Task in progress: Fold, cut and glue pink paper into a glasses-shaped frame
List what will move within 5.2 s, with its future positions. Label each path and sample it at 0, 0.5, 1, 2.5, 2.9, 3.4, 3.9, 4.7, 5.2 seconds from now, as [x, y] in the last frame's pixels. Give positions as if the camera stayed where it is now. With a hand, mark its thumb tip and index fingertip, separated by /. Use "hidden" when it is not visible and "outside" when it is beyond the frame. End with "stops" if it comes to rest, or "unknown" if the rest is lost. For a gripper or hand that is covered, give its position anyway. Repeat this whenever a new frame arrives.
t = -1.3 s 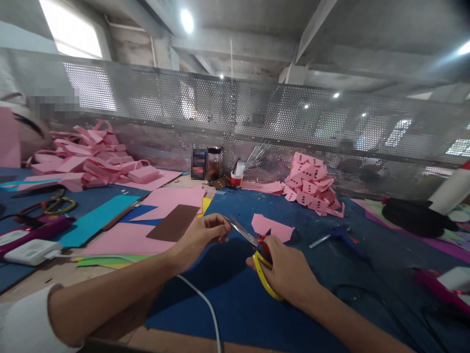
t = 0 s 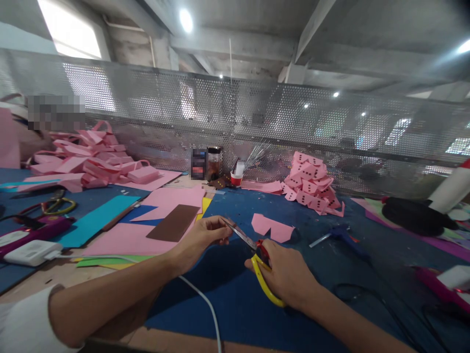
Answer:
right hand: [251, 260]/[264, 257] [250, 260]/[265, 259] [250, 259]/[265, 260] [252, 260]/[264, 248] [251, 261]/[263, 253] [251, 258]/[265, 258] stops

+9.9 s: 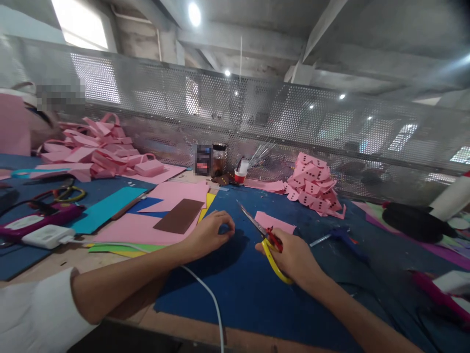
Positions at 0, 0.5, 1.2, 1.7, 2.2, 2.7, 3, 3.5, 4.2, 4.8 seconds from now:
red and yellow scissors: [267, 238] [261, 196] [247, 197] stops
pink paper glasses frame: [275, 224] [275, 224] [275, 224] [273, 223] [266, 225] [249, 224] [250, 226] [245, 221] stops
blue hot glue gun: [342, 233] hidden hidden hidden hidden hidden [348, 233] [352, 227] [303, 199] [282, 226]
left hand: [232, 233]/[235, 234] [236, 240]/[234, 240] [232, 230]/[231, 233] [231, 221]/[230, 225] [239, 221]/[243, 206] [245, 221]/[243, 223] [247, 223]/[244, 224] [241, 219]/[237, 220] [240, 217]/[238, 219] [238, 214]/[238, 217]
right hand: [262, 243]/[272, 247] [254, 201]/[264, 197] [259, 189]/[249, 187] [274, 214]/[273, 212] [271, 221]/[272, 224] [304, 209]/[305, 210] [339, 233]/[344, 228] [353, 237]/[352, 226] [292, 212]/[285, 215] [276, 237]/[276, 243]

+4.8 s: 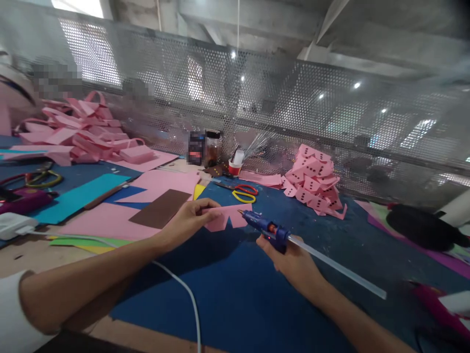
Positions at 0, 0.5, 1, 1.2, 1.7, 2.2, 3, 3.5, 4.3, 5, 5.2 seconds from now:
pink paper glasses frame: [228, 215] [228, 215] [229, 215] [229, 215] [228, 215] [228, 214] [222, 204] [203, 190] [198, 189] stops
blue hot glue gun: [269, 229] [265, 233] [264, 233] [264, 233] [263, 233] [263, 233] [271, 226] [260, 223] [248, 213] [246, 213] [250, 210]
left hand: [221, 211]/[222, 213] [221, 211]/[222, 213] [221, 213]/[222, 214] [222, 213]/[222, 214] [221, 212]/[222, 214] [221, 211]/[222, 214] [215, 201]/[217, 203] [196, 190]/[197, 192] stops
right hand: [261, 241]/[263, 245] [260, 240]/[269, 248] [259, 242]/[267, 248] [259, 242]/[268, 248] [259, 242]/[268, 249] [260, 241]/[268, 248] [261, 236]/[263, 242] [251, 233]/[254, 242] [242, 223]/[249, 230] stops

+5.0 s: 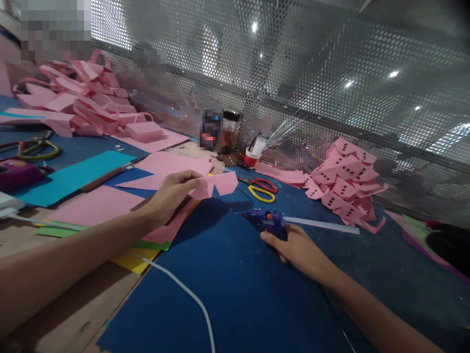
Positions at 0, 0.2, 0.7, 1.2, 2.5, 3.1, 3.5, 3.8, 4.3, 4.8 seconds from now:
pink paper glasses frame: [214, 183] [215, 184] [222, 198] [225, 207] stops
blue hot glue gun: [269, 219] [275, 216] [284, 221] [274, 229] [269, 232] stops
left hand: [206, 182]/[206, 185] [207, 182]/[207, 186] [214, 192]/[215, 198] [218, 200]/[218, 204] [219, 201]/[217, 205] [217, 199]/[217, 203] stops
right hand: [264, 231]/[267, 237] [267, 229]/[268, 238] [272, 233]/[273, 236] [267, 240]/[271, 243] [264, 243]/[269, 242] [264, 243]/[273, 246] [264, 245]/[274, 247] [263, 244]/[274, 248] [264, 244]/[277, 249] [265, 244]/[279, 250]

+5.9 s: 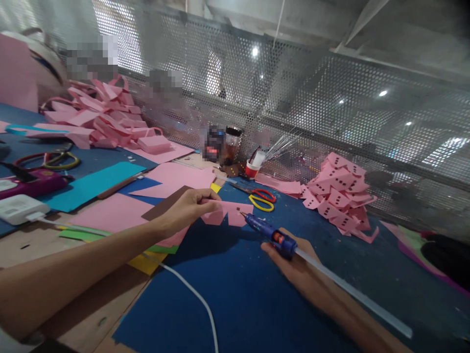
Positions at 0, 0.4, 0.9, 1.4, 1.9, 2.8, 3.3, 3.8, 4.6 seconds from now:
pink paper glasses frame: [227, 211] [220, 195] [218, 192] [219, 193] [222, 199] [227, 209] stops
blue hot glue gun: [273, 234] [283, 221] [268, 228] [267, 226] [279, 227] [271, 234] stops
left hand: [221, 204]/[221, 209] [215, 193]/[213, 197] [212, 191]/[209, 194] [212, 192]/[211, 195] [214, 195]/[215, 197] [221, 203]/[221, 208] [222, 205]/[221, 209] [221, 204]/[221, 210] [219, 202]/[219, 206]
right hand: [267, 246]/[278, 255] [270, 233]/[271, 239] [264, 238]/[267, 243] [263, 237]/[266, 241] [268, 236]/[271, 243] [265, 245]/[272, 253] stops

